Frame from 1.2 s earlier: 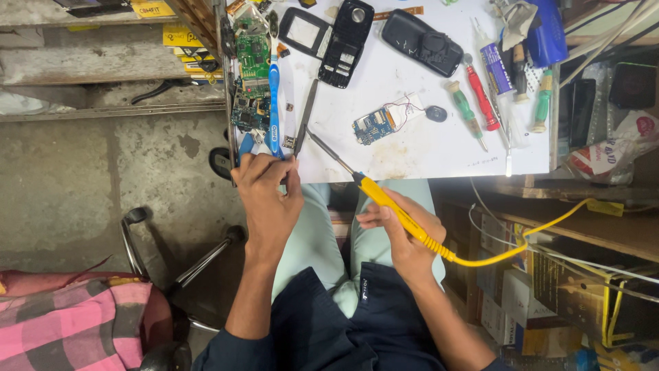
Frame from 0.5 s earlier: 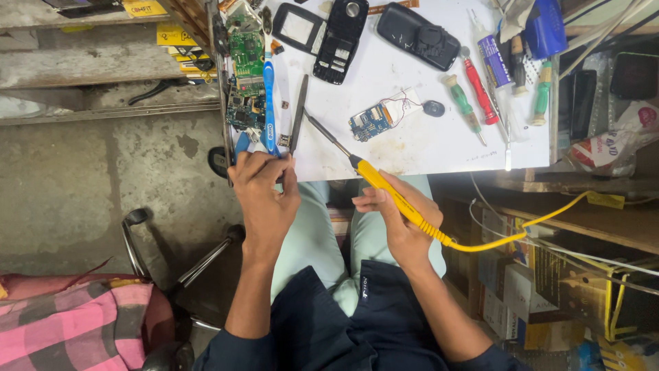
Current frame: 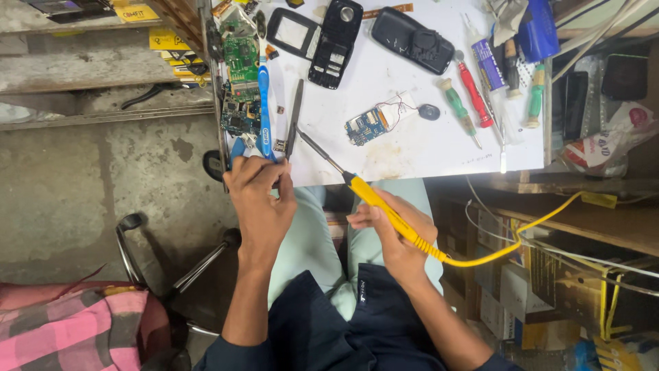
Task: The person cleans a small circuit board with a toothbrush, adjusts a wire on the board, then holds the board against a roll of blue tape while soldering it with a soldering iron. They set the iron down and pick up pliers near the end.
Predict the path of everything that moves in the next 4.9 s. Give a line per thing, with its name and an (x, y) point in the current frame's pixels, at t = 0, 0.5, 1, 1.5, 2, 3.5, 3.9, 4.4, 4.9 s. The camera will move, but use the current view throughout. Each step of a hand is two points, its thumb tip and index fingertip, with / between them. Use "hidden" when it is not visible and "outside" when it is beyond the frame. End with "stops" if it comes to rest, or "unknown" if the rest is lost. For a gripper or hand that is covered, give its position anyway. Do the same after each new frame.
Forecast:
yellow soldering iron: (371, 196) (402, 182) (385, 185) (379, 185) (375, 181) (391, 203) (382, 206) (384, 205) (419, 193)
right hand: (377, 201)/(372, 181) (413, 203)/(409, 180) (396, 201)/(393, 180) (387, 198)/(385, 178) (380, 198)/(378, 178) (401, 215)/(396, 195) (389, 215)/(386, 196) (395, 215)/(391, 196) (453, 202)/(433, 189)

